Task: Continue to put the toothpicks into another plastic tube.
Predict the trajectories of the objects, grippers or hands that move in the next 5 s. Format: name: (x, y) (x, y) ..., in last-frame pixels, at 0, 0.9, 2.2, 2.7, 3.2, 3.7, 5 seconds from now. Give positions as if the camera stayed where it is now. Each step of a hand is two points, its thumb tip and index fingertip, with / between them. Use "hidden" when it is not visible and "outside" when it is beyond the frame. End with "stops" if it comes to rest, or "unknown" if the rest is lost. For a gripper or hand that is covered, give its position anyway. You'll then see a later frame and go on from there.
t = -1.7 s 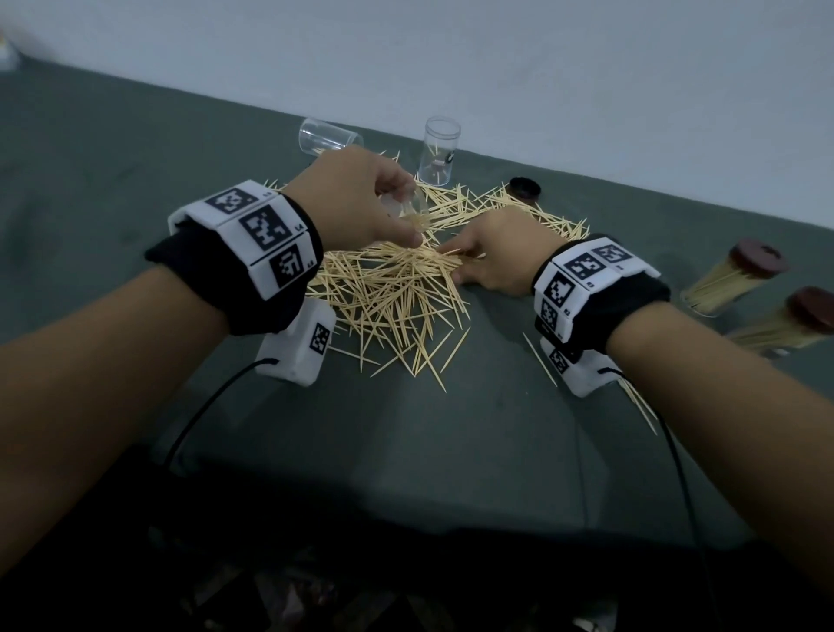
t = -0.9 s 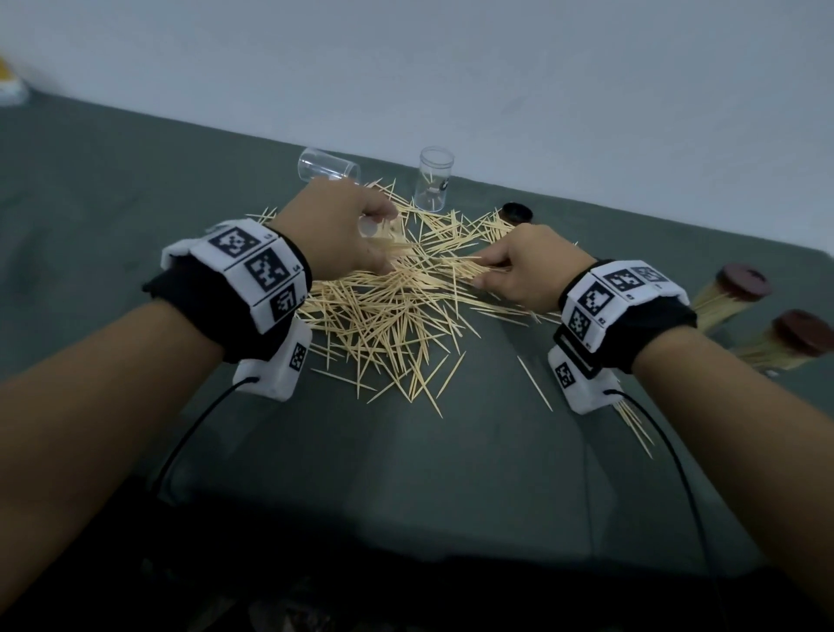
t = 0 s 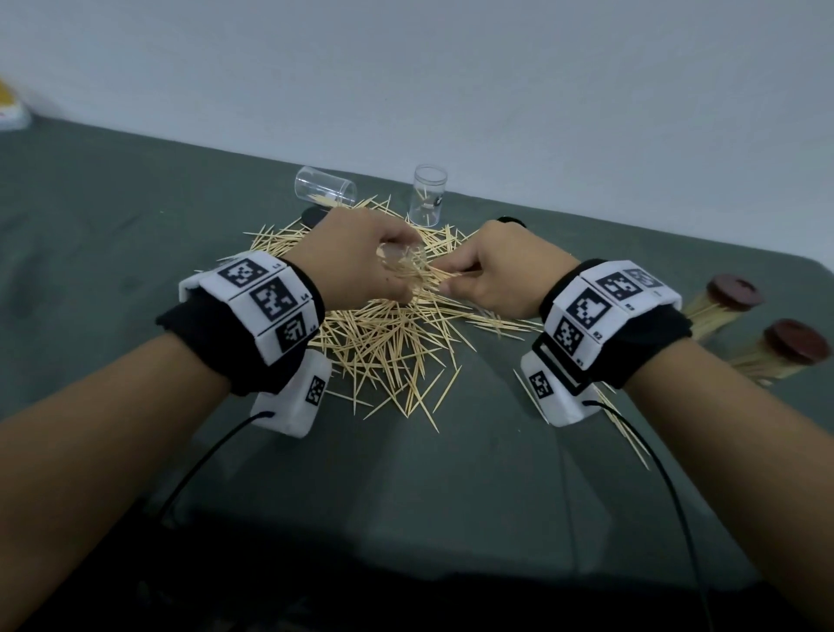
clear plastic tube: (396, 261) (394, 261) (406, 264) (405, 265) (408, 265) (410, 262) (373, 231)
left hand: (416, 295)/(422, 236) (416, 294)/(416, 236) (439, 298)/(432, 264) (434, 290)/(426, 253) (440, 294)/(435, 264) (441, 292)/(433, 262) (394, 265)/(392, 210)
right hand: (436, 284)/(424, 281) (438, 283)/(429, 268) (426, 273)/(411, 274) (427, 271)/(426, 235) (429, 268)/(417, 251) (433, 265)/(424, 254) (453, 232)/(414, 219)

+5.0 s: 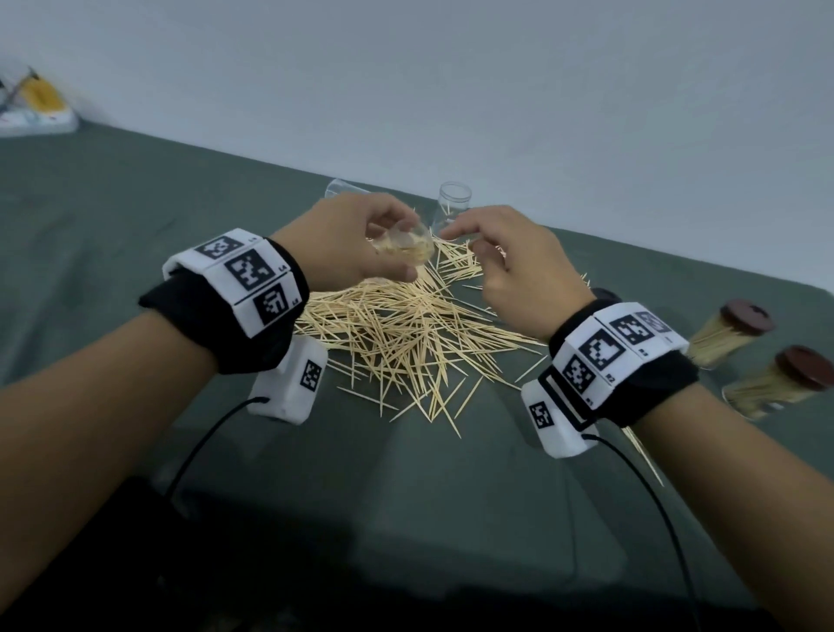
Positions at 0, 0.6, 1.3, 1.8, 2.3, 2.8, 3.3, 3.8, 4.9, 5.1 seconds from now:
clear plastic tube: (405, 244) (297, 210) (333, 226) (331, 223) (322, 228) (325, 227) (327, 223) (340, 222) (351, 231) (354, 234)
small bunch of toothpicks: hidden hidden (377, 269) (377, 272) (394, 262) (409, 242) (399, 209) (381, 228) (373, 231) (370, 227)
left hand: (424, 277)/(423, 224) (326, 231)/(309, 193) (353, 248)/(342, 203) (348, 252)/(340, 208) (340, 257)/(339, 211) (338, 259)/(341, 212) (345, 254)/(340, 207) (355, 259)/(357, 207) (363, 262)/(365, 210) (363, 265)/(369, 214)
right hand: (481, 248)/(445, 234) (330, 294)/(369, 239) (389, 293)/(372, 250) (382, 285)/(383, 257) (404, 273)/(403, 246) (418, 256)/(417, 241) (398, 218)/(395, 203) (388, 234)/(381, 218) (386, 234)/(378, 227) (383, 225)/(377, 217)

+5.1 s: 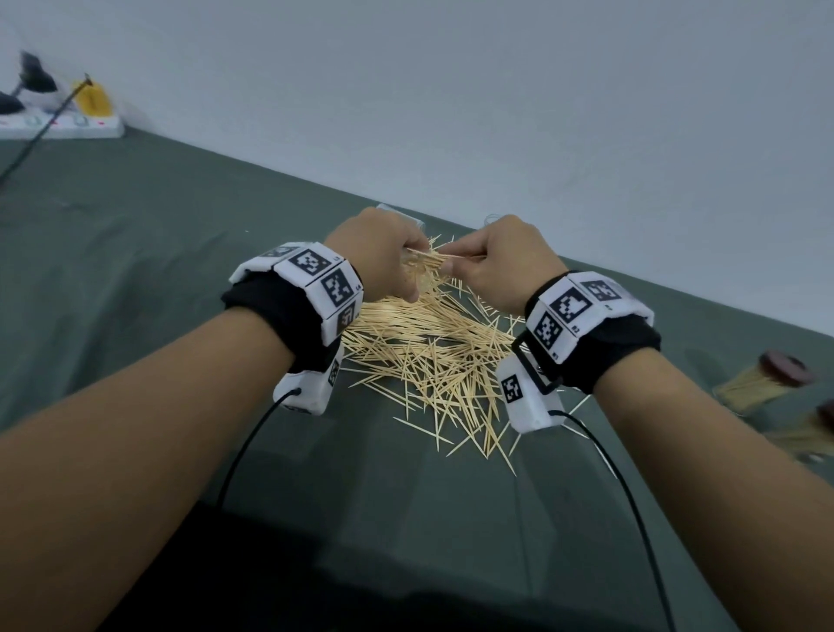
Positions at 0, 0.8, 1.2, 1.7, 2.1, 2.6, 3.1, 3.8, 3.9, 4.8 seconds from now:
clear plastic tube: (413, 263) (417, 259) (418, 258) (422, 268) (425, 266) (421, 272) (429, 287) (413, 295) (412, 295) (399, 283)
small bunch of toothpicks: (431, 258) (436, 260) (439, 261) (441, 263) (448, 263) (437, 261) (446, 273) hidden hidden hidden
left hand: (422, 295)/(426, 245) (440, 287)/(432, 243) (441, 284)/(430, 243) (442, 294)/(433, 261) (449, 287)/(437, 256) (457, 291)/(440, 261) (468, 304)/(455, 273) (451, 307)/(434, 271) (450, 307)/(433, 272) (437, 294)/(423, 258)
right hand: (446, 257)/(438, 249) (444, 267)/(432, 252) (444, 268)/(428, 257) (448, 266)/(433, 254) (440, 267)/(439, 247) (452, 260)/(440, 248) (454, 262)/(450, 252) (435, 467)/(406, 438) (445, 428)/(423, 418) (481, 358)/(480, 309)

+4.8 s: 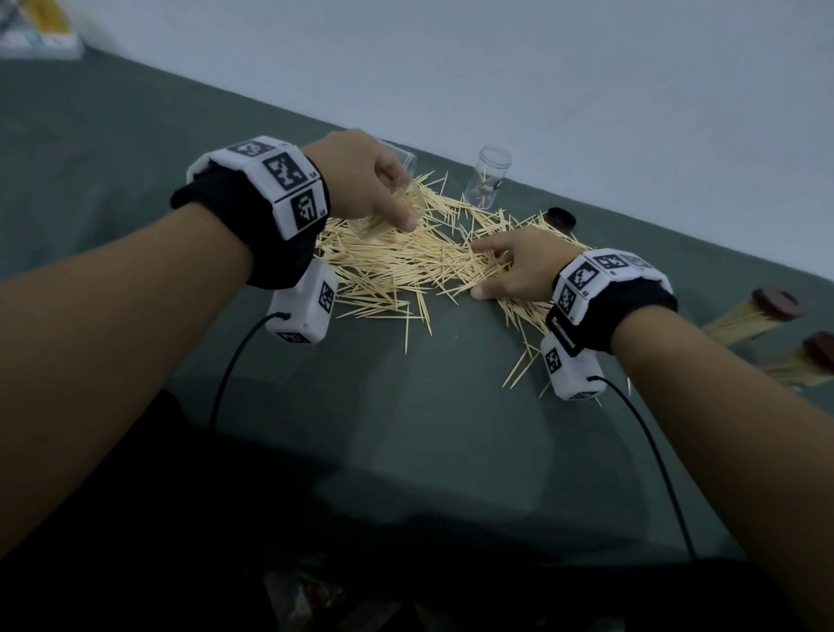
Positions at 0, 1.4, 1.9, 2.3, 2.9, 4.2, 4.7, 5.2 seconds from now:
clear plastic tube: (387, 214) (384, 210) (384, 210) (386, 212) (397, 216) (400, 214) (403, 211) (426, 216)
small bunch of toothpicks: hidden hidden hidden hidden (458, 259) (443, 249) (480, 251) (507, 242)
left hand: (427, 223)/(412, 188) (419, 221)/(406, 188) (418, 224)/(405, 191) (420, 228)/(407, 194) (425, 233)/(413, 195) (418, 235)/(410, 194) (417, 241)/(415, 193) (441, 251)/(439, 203)
right hand: (472, 294)/(472, 246) (438, 273)/(444, 229) (448, 273)/(452, 228) (467, 287)/(469, 250) (471, 276)/(477, 257) (457, 260)/(461, 257) (497, 256)/(494, 243) (530, 251)/(539, 257)

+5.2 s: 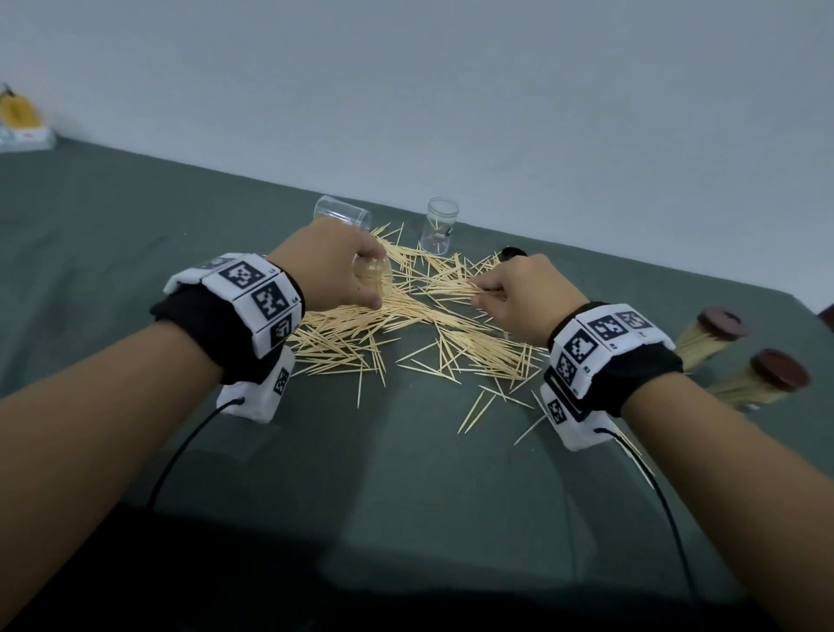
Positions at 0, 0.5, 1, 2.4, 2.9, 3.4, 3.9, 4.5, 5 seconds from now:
clear plastic tube: (373, 271) (413, 298) (427, 302) (425, 302) (428, 307) stops
small bunch of toothpicks: (456, 288) (439, 312) (443, 310) (451, 291) (441, 292) (438, 293) (436, 304) (441, 301) (445, 296)
left hand: (389, 303)/(386, 257) (431, 330)/(425, 290) (453, 333)/(446, 294) (455, 325)/(440, 292) (455, 334)/(442, 299) (463, 330)/(446, 291) (465, 330)/(450, 294) (465, 328)/(450, 289) (463, 323)/(447, 290)
right hand: (477, 295)/(488, 299) (466, 314)/(472, 330) (452, 312)/(434, 305) (454, 295)/(452, 264) (455, 278)/(455, 268) (452, 278)/(454, 272) (449, 301)/(444, 293) (451, 302)/(451, 295) (454, 292)/(442, 266)

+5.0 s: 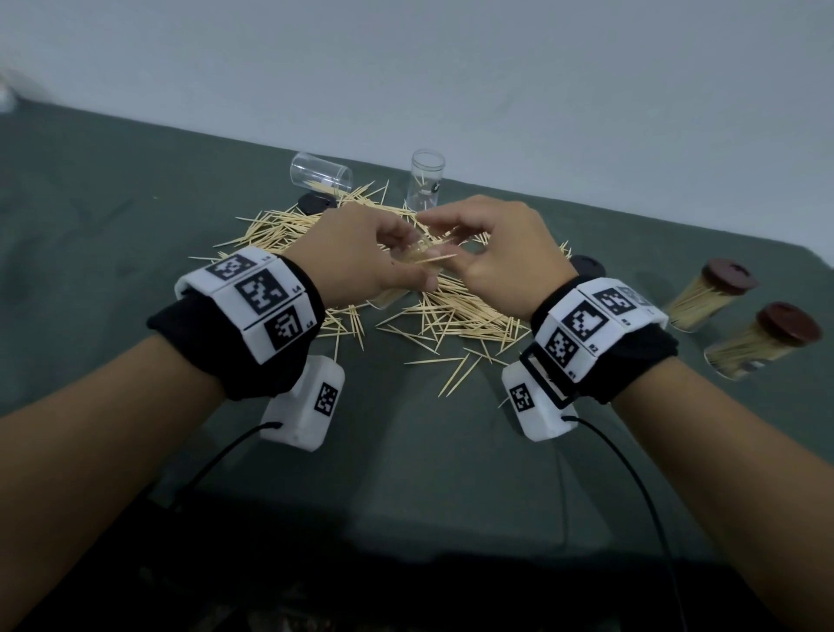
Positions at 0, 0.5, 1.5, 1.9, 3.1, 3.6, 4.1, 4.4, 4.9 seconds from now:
clear plastic tube: (407, 267) (403, 259) (424, 254) (423, 249) (433, 234) (430, 222) (432, 224) (433, 233) (428, 240)
loose cluster of toothpicks: (520, 242) (520, 242) (520, 242) (520, 242) (520, 242) (478, 234) (495, 261) (536, 259) (497, 276)
left hand: (441, 280)/(426, 246) (439, 272)/(419, 233) (450, 281)/(439, 231) (443, 280)/(434, 228) (450, 267)/(445, 209) (448, 252)/(442, 199) (450, 257)/(442, 205) (451, 268)/(442, 215) (448, 275)/(444, 222)
right hand: (431, 247)/(418, 218) (437, 253)/(431, 235) (456, 241)/(437, 244) (480, 255)/(430, 227) (540, 239)/(498, 225) (501, 224)/(481, 210) (499, 235)/(473, 248) (560, 224)/(525, 227) (524, 254)/(481, 259)

